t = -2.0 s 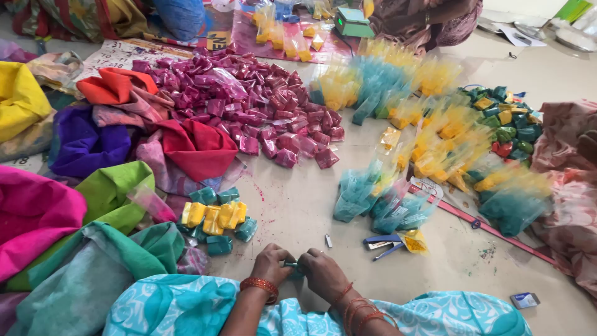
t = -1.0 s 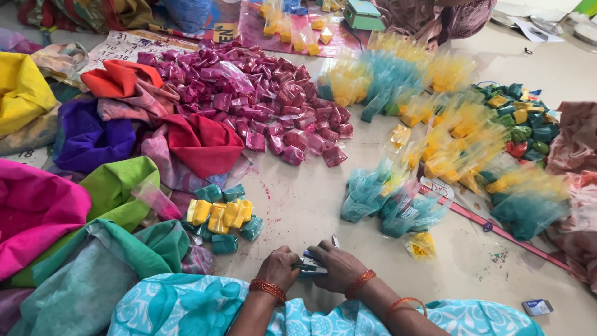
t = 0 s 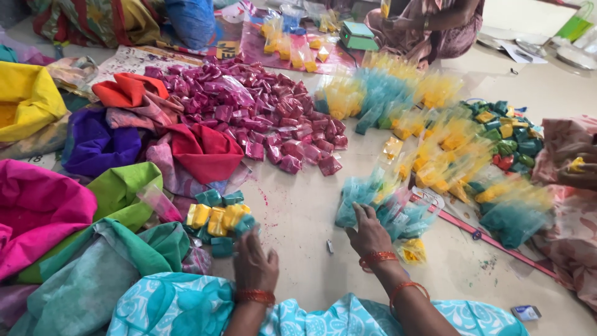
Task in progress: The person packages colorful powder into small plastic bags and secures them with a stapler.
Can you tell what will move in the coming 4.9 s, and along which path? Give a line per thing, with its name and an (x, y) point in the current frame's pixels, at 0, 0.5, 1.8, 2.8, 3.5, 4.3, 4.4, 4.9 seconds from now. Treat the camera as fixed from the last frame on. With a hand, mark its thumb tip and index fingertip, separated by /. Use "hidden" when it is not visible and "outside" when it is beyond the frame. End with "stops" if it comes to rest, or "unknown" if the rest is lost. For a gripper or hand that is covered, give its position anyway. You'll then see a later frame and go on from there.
blue stapler: (336, 261) (387, 258) stops
folded teal powder packet: (272, 257) (243, 244) (246, 249) stops
clear bag of teal powder: (347, 210) (316, 245) (305, 247) (319, 272) (317, 270) (302, 257) (303, 260) (296, 264)
folded teal powder packet: (244, 225) (264, 233) stops
left hand: (273, 250)/(256, 225) (275, 250)/(263, 233) (291, 242)/(295, 234) (309, 253)/(315, 255) (310, 262)/(318, 255) (263, 244)/(276, 244) (260, 247)/(280, 254) (268, 239)/(294, 245)
right hand: (347, 230)/(356, 205) (327, 243)/(323, 243) (330, 239)/(329, 235) (320, 246)/(324, 242) (323, 252)/(321, 248) (313, 258)/(311, 259) (307, 250)/(310, 249) (307, 268)/(303, 268)

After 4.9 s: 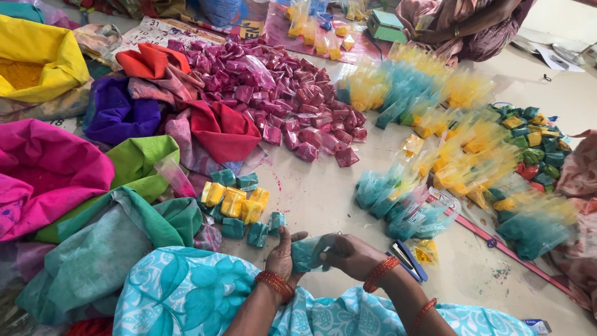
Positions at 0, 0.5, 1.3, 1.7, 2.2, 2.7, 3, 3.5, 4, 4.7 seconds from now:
clear bag of teal powder: (308, 254) (326, 234) (321, 249) (332, 238) (317, 242) (317, 242) (322, 249) (330, 255) (339, 266) (346, 258)
left hand: (281, 226)/(306, 235) (268, 226)/(287, 226) (272, 232)/(289, 239) (281, 231)/(296, 239) (293, 226)/(304, 225) (309, 235)/(314, 228) (314, 237)/(319, 234) (322, 246)/(325, 242) (333, 258)/(334, 251) (334, 256)/(332, 252)
right hand: (321, 259)/(316, 258) (340, 234)/(332, 227) (331, 257)/(326, 248) (351, 238)/(340, 237) (337, 243)/(332, 242) (337, 245)/(329, 232) (341, 246)/(337, 237) (342, 236)/(342, 228) (342, 243)/(342, 234) (349, 229)/(353, 223)

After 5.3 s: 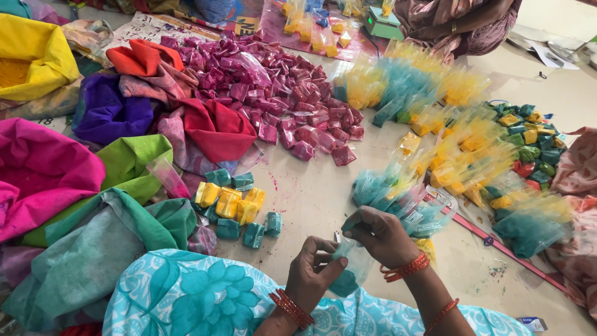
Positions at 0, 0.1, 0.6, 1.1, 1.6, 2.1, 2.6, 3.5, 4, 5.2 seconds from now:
clear bag of teal powder: (347, 272) (348, 272) (338, 261) (313, 246) (307, 255) (312, 263) (311, 257) (307, 250) (312, 261) (307, 251)
left hand: (343, 260)/(333, 250) (344, 257)/(333, 246) (325, 244)/(324, 244) (298, 231)/(308, 227) (287, 229)/(307, 215) (300, 234)/(317, 222) (298, 232)/(316, 226) (286, 231)/(303, 220) (297, 233)/(311, 222) (289, 231)/(301, 228)
right hand: (348, 235)/(350, 231) (348, 235)/(349, 230) (371, 206)/(370, 201) (329, 249)/(333, 248) (341, 242)/(340, 236) (323, 257)/(325, 244) (351, 232)/(356, 226) (323, 251)/(326, 249) (318, 260)/(317, 254) (334, 254)/(326, 243)

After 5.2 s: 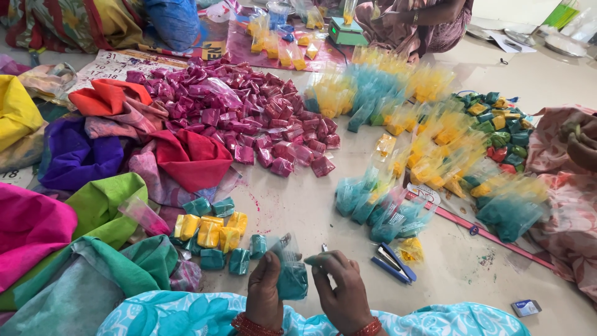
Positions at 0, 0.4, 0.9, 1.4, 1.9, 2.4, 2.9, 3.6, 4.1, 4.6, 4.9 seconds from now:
clear bag of teal powder: (291, 273) (292, 276) (297, 280) (296, 282) (294, 282) (296, 278) (297, 271) (301, 263) (298, 261) (294, 266) (295, 266)
left hand: (270, 256)/(283, 251) (273, 259)/(282, 252) (278, 258)/(291, 246) (276, 261)/(285, 252) (278, 261)/(287, 255) (278, 258)/(288, 252) (294, 264)/(297, 259) (295, 272)/(289, 267) (286, 260)/(288, 254) (288, 266)/(284, 257) (286, 266)/(283, 260)
right hand: (315, 274)/(307, 264) (305, 276)/(303, 272) (314, 273)/(308, 267) (316, 266)/(316, 261) (306, 280)/(311, 281) (313, 265)/(309, 263) (305, 268)/(307, 261) (308, 263)/(308, 258) (302, 262)/(307, 260) (303, 268)/(306, 259) (302, 270)/(304, 263)

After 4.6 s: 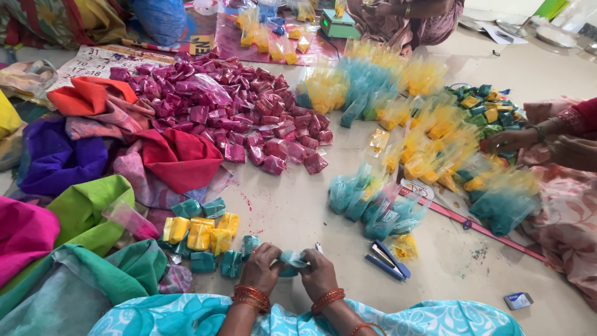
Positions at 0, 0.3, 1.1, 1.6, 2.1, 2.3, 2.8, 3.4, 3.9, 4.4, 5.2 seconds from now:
clear bag of teal powder: (290, 263) (290, 264) (291, 266) (286, 274) (284, 271) (289, 268) (290, 265) (292, 271) (291, 270) (291, 269) (290, 285)
left hand: (284, 264)/(279, 255) (282, 264)/(278, 258) (283, 268)/(280, 261) (273, 273)/(287, 267) (271, 269)/(284, 261) (284, 272)/(277, 265) (281, 264)/(277, 259) (284, 275)/(283, 266) (283, 274)/(277, 268) (282, 272)/(279, 264) (277, 266)/(285, 259)
right hand: (299, 265)/(302, 256) (298, 268)/(300, 260) (304, 268)/(304, 263) (294, 277)/(294, 259) (293, 275)/(291, 261) (297, 269)/(301, 264) (296, 267)/(304, 263) (304, 273)/(304, 265) (300, 273)/(304, 265) (299, 272)/(305, 264) (302, 264)/(299, 259)

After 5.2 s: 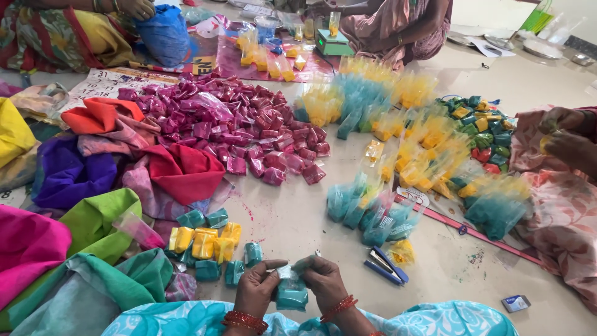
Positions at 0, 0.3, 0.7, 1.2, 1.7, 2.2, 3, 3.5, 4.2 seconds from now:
blue stapler: (386, 266) (386, 266) (386, 266) (386, 266) (386, 266) (386, 266) (386, 266) (386, 266) (338, 263)
left hand: (278, 272)/(286, 265) (285, 269)/(288, 275) (285, 275)/(288, 270) (278, 274)/(285, 271) (281, 274)/(281, 269) (280, 276)/(281, 271) (284, 282)/(285, 274) (280, 284)/(279, 280) (283, 289)/(284, 283)
right hand: (302, 269)/(299, 265) (304, 270)/(300, 265) (304, 269)/(295, 260) (304, 272)/(302, 269) (304, 272)/(299, 264) (301, 276)/(299, 270) (298, 282)/(295, 272) (356, 268)/(358, 267) (336, 280)/(349, 257)

